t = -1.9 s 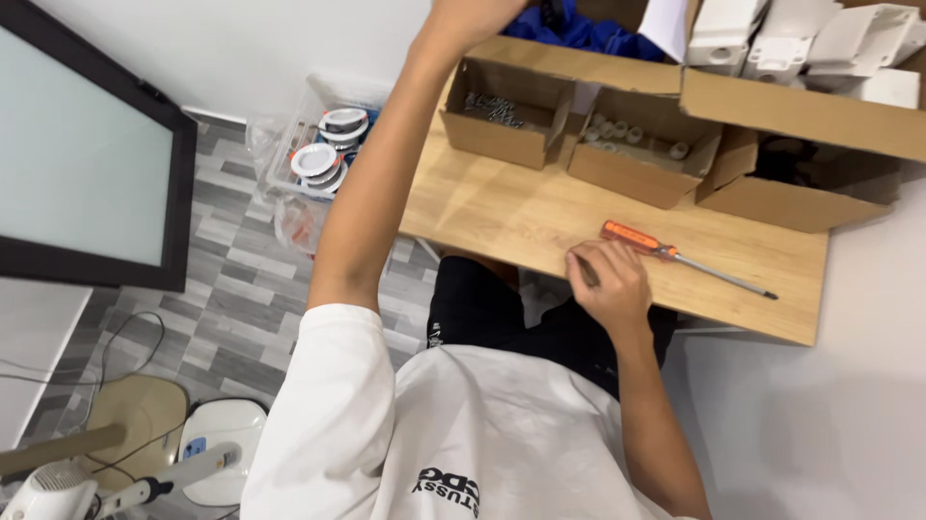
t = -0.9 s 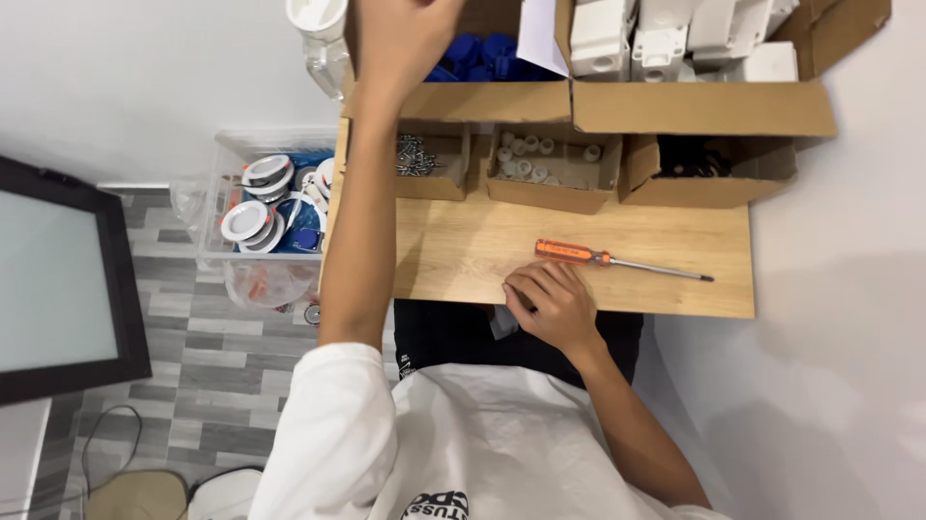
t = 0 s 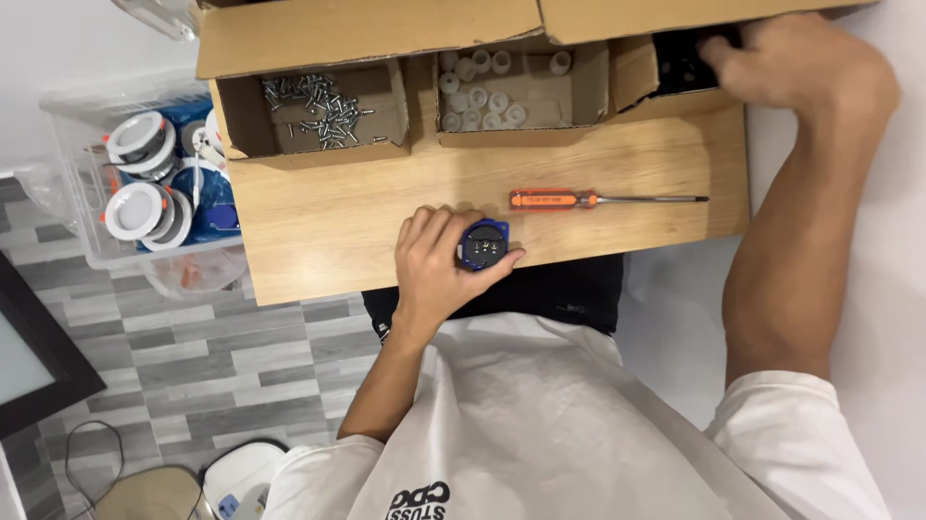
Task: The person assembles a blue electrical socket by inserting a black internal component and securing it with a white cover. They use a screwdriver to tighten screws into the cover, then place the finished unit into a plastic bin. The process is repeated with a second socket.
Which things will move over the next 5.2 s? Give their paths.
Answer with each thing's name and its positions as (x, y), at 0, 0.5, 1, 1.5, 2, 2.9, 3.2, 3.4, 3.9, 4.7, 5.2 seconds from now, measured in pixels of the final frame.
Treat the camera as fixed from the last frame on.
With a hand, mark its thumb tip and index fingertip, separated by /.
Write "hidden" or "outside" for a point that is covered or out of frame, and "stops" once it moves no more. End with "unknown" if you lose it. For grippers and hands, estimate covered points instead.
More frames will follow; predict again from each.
left hand: (525, 249)/(482, 221) (538, 241)/(490, 221) (537, 274)/(489, 210) (519, 273)/(481, 220) (506, 276)/(465, 213) (480, 251)/(462, 232) (483, 256)/(493, 241) (486, 252)/(491, 244) (484, 245)/(489, 242) stops
right hand: (705, 44)/(728, 43) (670, 73)/(701, 60) (679, 67)/(683, 67) (756, 41)/(783, 71) unknown

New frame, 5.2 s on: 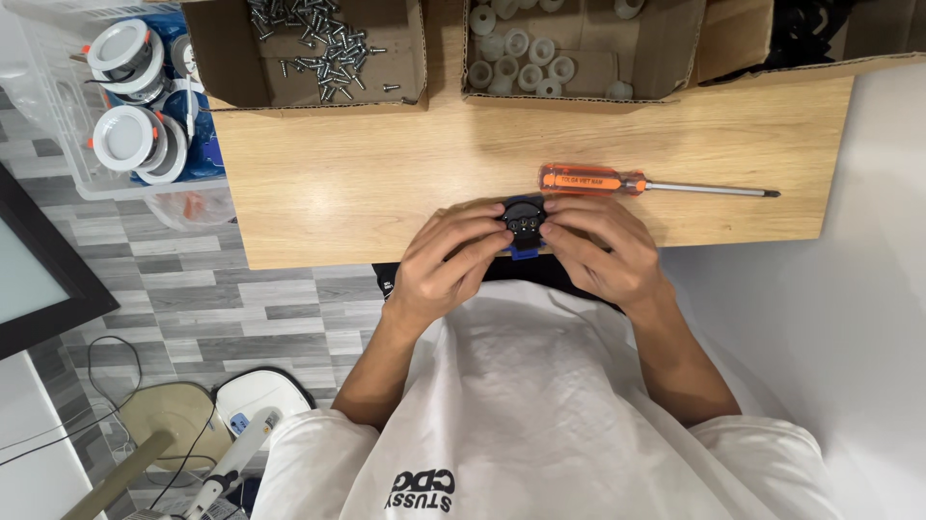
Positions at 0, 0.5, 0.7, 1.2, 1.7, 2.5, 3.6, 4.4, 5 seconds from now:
blue socket with black core: (524, 225) (525, 226) (523, 228) (521, 229) (518, 228) (527, 244) (486, 205) (440, 220) (421, 233)
black square gasket: (524, 225) (525, 228) (523, 231) (521, 231) (518, 231) (527, 249) (487, 216) (438, 224) (422, 235)
white socket housing: hidden hidden hidden hidden hidden hidden hidden outside (524, 253)
left hand: (504, 232)/(517, 236) (501, 236)/(511, 245) (497, 239)/(508, 249) (498, 244)/(506, 253) (520, 257)/(498, 229) (532, 264)/(511, 242) (490, 236)/(478, 168) (468, 262)/(431, 177) (450, 253)/(392, 218)
right hand: (547, 219)/(537, 226) (552, 225)/(542, 242) (554, 226)/(545, 243) (554, 235)/(530, 246) (550, 238)/(539, 239) (556, 225)/(548, 224) outside/(773, 15) outside (522, 275)/(515, 230)

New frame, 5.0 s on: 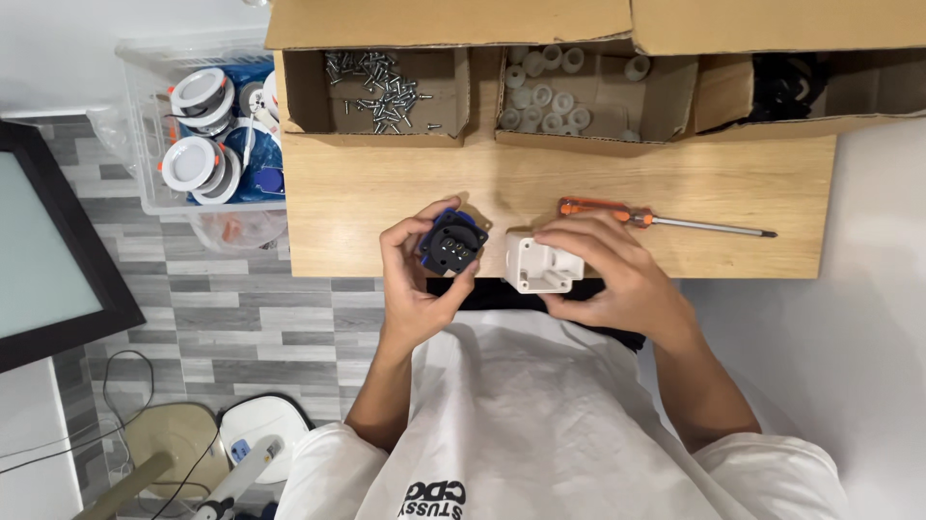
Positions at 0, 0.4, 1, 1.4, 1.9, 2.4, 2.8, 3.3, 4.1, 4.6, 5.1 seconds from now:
blue socket with black core: (453, 243) (461, 249) (505, 267) (531, 263) (533, 258) (529, 258) (530, 262) (533, 269) (534, 266) (530, 265) (552, 252)
black square gasket: (454, 244) (464, 250) (516, 261) hidden hidden hidden hidden hidden hidden hidden hidden
white socket housing: (544, 264) (533, 259) (538, 257) (542, 258) (536, 256) (528, 254) (528, 259) (524, 268) (525, 265) (523, 262) (551, 250)
small white round plug: hidden hidden hidden hidden hidden hidden hidden hidden hidden (617, 198) (601, 251)
left hand: (477, 262)/(430, 226) (486, 265)/(439, 231) (509, 286)/(492, 227) (542, 286)/(531, 241) (540, 286)/(542, 242) (538, 286)/(539, 244) (538, 291)/(541, 253) (543, 304)/(538, 256) (547, 293)/(539, 253) (541, 290)/(535, 246) (568, 281)/(562, 230)
right hand: (541, 286)/(537, 241) (528, 279)/(521, 234) (522, 276)/(528, 229) (523, 281)/(531, 222) (529, 282)/(542, 210) (532, 274)/(538, 245) (537, 284)/(537, 257) (566, 123)/(554, 109) (580, 111)/(575, 92) (614, 211)/(620, 208) (596, 261)/(599, 246)

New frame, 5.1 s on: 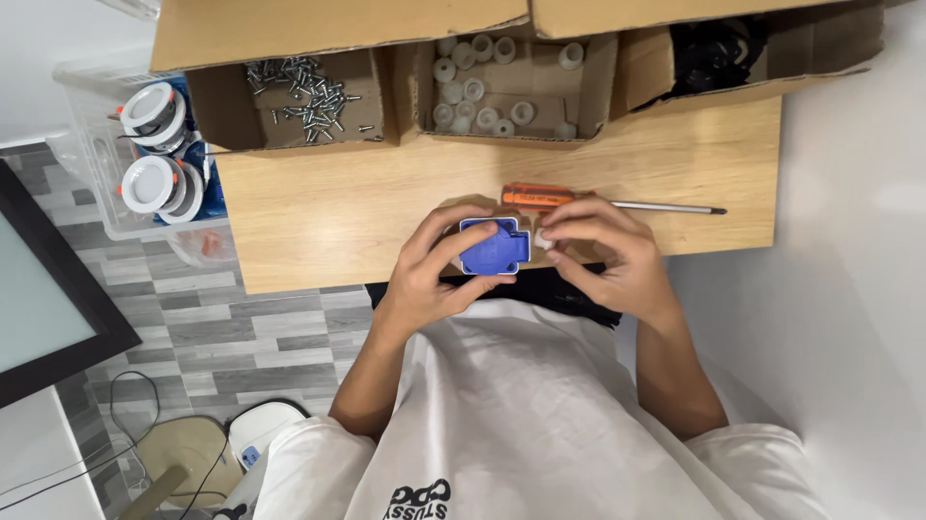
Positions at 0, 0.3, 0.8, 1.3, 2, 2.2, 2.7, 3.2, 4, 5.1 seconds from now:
blue socket with black core: (492, 247) (505, 240) (470, 265) (449, 291) (463, 306) (485, 304) (490, 306) (469, 247) (473, 233) (469, 235)
white socket housing: (491, 246) (507, 236) (473, 255) (450, 270) (464, 280) (487, 274) (495, 286) (464, 245) (467, 234) (463, 236)
small white round plug: (544, 240) (559, 231) (518, 253) (503, 262) (511, 259) hidden hidden hidden hidden hidden
orange-handled screwdriver: (608, 202) (608, 202) (608, 202) (608, 202) (608, 202) (608, 202) (608, 202) (605, 200) (709, 168) (423, 78)
left hand: (513, 274)/(498, 224) (529, 266)/(507, 216) (496, 290)/(471, 245) (473, 308)/(445, 277) (481, 321)/(464, 297) (492, 316)/(493, 301) (503, 325)/(494, 299) (492, 264)/(466, 231) (496, 252)/(465, 216) (493, 256)/(461, 218)
right hand: (541, 250)/(540, 236) (564, 239)/(561, 220) (522, 257)/(518, 247) (500, 267)/(503, 252) (511, 263)/(511, 250) (535, 243)/(527, 255) (542, 281)/(543, 260) (531, 216)/(548, 173) (836, 234)/(800, 180) (441, 101)/(451, 72)

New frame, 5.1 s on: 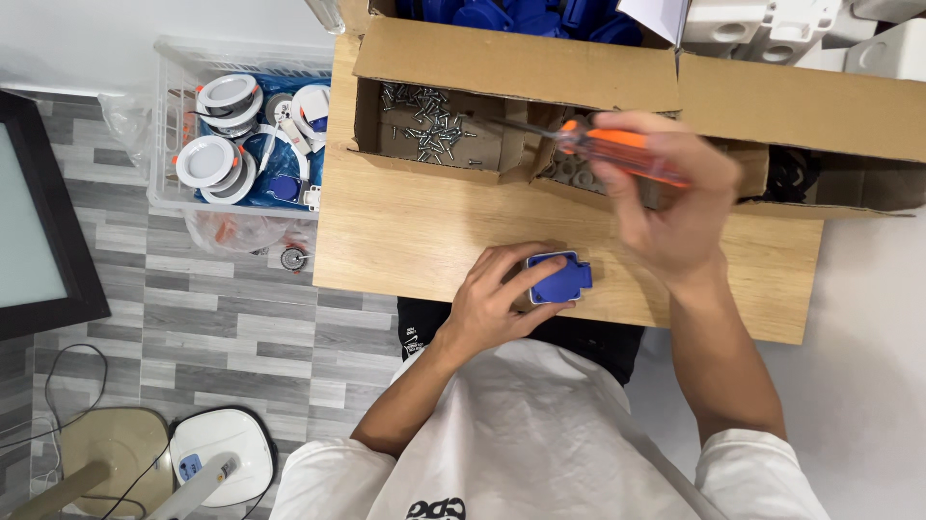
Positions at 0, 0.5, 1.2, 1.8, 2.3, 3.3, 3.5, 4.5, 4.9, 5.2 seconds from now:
blue socket with black core: (557, 277) (560, 278) (560, 278) (560, 278) (560, 278) (566, 278) (576, 283) stops
orange-handled screwdriver: (573, 139) (708, 213) (705, 265) (715, 273) (751, 272) (681, 253) (674, 252) (690, 276) (676, 270) (683, 275)
small metal screw: (470, 116) (506, 185) (515, 255) (525, 260) (564, 280) (631, 276) (633, 276) (647, 277) (634, 276) (645, 278)
left hand: (575, 301)/(562, 261) (545, 303)/(528, 253) (526, 255)/(518, 246) (531, 260)/(527, 254) (568, 281)/(563, 271) (582, 309)/(573, 265) (589, 315)/(584, 270) stops
right hand: (601, 162)/(632, 143) (791, 233)/(883, 223) (801, 292)/(876, 272) (809, 303)/(892, 278) (885, 294)/(845, 237) (723, 268)/(789, 195) (666, 262)/(736, 199) (749, 285)/(749, 246) (651, 290)/(720, 229) (733, 289)/(729, 230)

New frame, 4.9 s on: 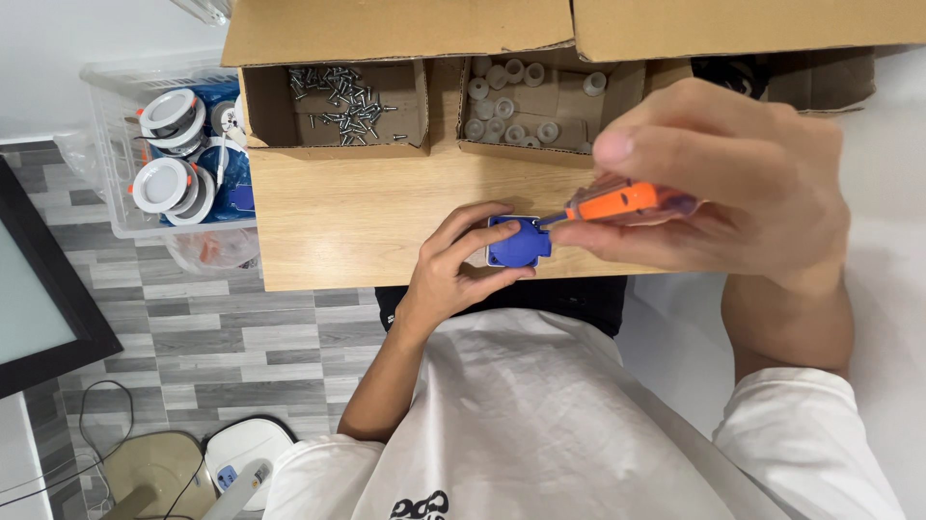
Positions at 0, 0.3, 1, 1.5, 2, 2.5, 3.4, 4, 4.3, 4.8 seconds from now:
orange-handled screwdriver: (586, 209) (587, 213) (588, 214) (588, 218) (591, 240) (577, 222) (607, 257) (585, 237) (599, 256) (588, 249)
right hand: (558, 236)/(610, 156) (634, 219)/(601, 153) (648, 221)/(610, 163) (537, 251)/(599, 177) (624, 268)/(584, 229) (575, 269)/(567, 184) (594, 266)/(555, 234) (544, 274)/(555, 194) (628, 244)/(531, 237) (606, 259)/(557, 216)

